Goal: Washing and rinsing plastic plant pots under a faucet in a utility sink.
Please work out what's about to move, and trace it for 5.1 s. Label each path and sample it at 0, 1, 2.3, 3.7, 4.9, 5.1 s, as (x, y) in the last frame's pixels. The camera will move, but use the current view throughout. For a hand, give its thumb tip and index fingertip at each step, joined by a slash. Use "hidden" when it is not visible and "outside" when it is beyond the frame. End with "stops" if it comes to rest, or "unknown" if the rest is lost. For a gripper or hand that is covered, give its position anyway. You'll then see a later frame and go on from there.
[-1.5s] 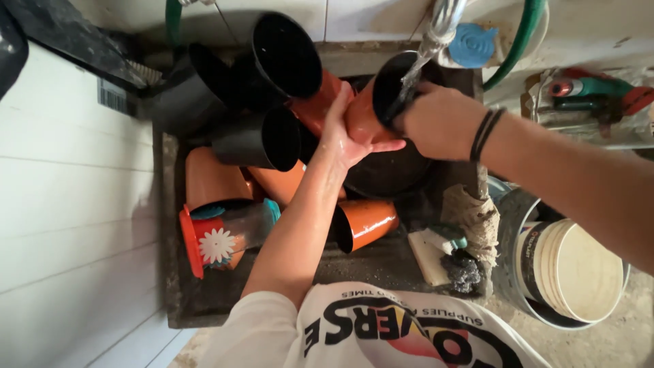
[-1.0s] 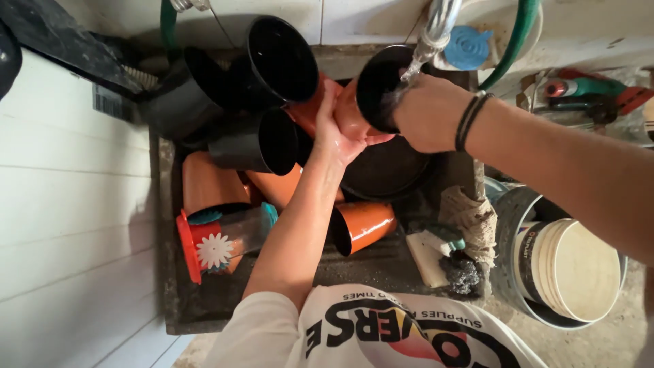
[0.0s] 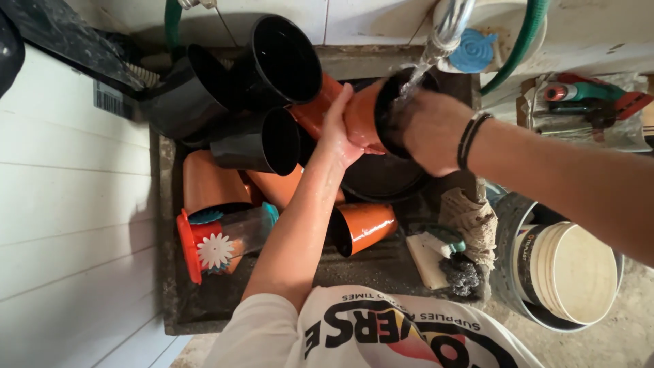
orange plastic plant pot with black interior: (384, 112) (375, 100) (387, 105) (388, 93) (405, 138) (394, 131)
left hand: (352, 86)/(368, 100) (333, 99)/(358, 87) (348, 88)/(372, 98) (346, 94)/(366, 100) (407, 120)/(394, 85) (412, 139)/(392, 70)
right hand: (413, 145)/(426, 148) (390, 149)/(388, 135) (387, 137)/(413, 137) (400, 127)/(411, 119) (441, 163)/(441, 155) (441, 164)/(441, 153)

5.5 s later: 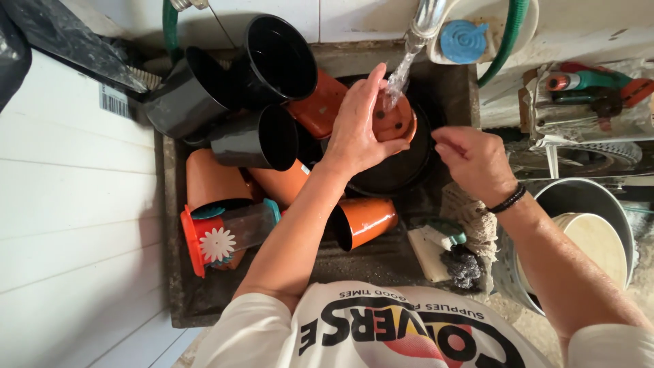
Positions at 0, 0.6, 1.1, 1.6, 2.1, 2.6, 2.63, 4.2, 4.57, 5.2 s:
orange plastic plant pot with black interior: (393, 121) (406, 121) (404, 123) (407, 130) (412, 144) (405, 136) (403, 133) (385, 125) (415, 100) (378, 154)
left hand: (408, 148)/(382, 68) (414, 137)/(415, 77) (388, 111)/(402, 66) (399, 109)/(418, 80) (346, 71)/(391, 76) (407, 104)/(391, 73) (404, 109)/(392, 77) (388, 119)/(365, 76) (421, 133)/(409, 58) (379, 165)/(349, 101)
right hand: (440, 146)/(435, 134) (422, 86)/(415, 70) (409, 150)/(430, 86) (389, 153)/(403, 100) (414, 166)/(439, 111) (403, 162)/(428, 97) (400, 159)/(425, 93) (397, 78)/(389, 69) unknown

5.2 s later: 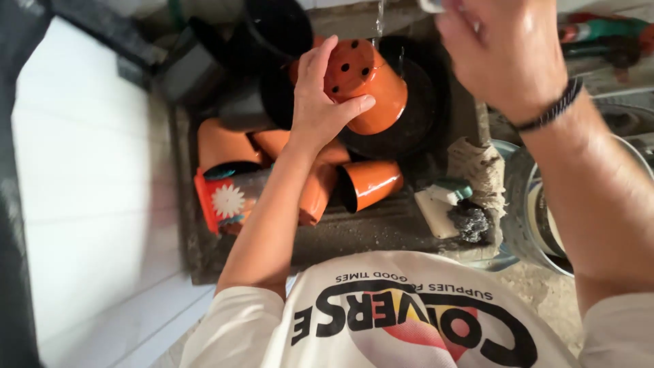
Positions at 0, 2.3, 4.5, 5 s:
orange plastic plant pot with black interior: (365, 87) (176, 117) stops
left hand: (369, 103)/(335, 40) outside (361, 170)/(356, 161) (381, 143)/(389, 125)

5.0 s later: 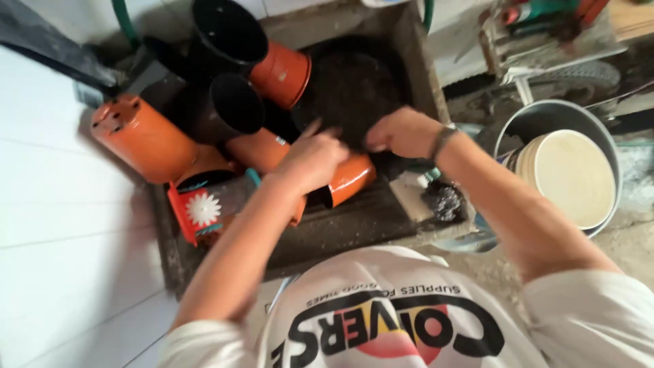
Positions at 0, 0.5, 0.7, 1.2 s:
left hand: (335, 130)/(342, 115) (337, 146)/(339, 136) (330, 119)/(327, 101) (474, 132)/(440, 135)
right hand: (389, 131)/(378, 138) (447, 85)/(415, 74) (452, 102)/(466, 95) (454, 134)/(451, 142)

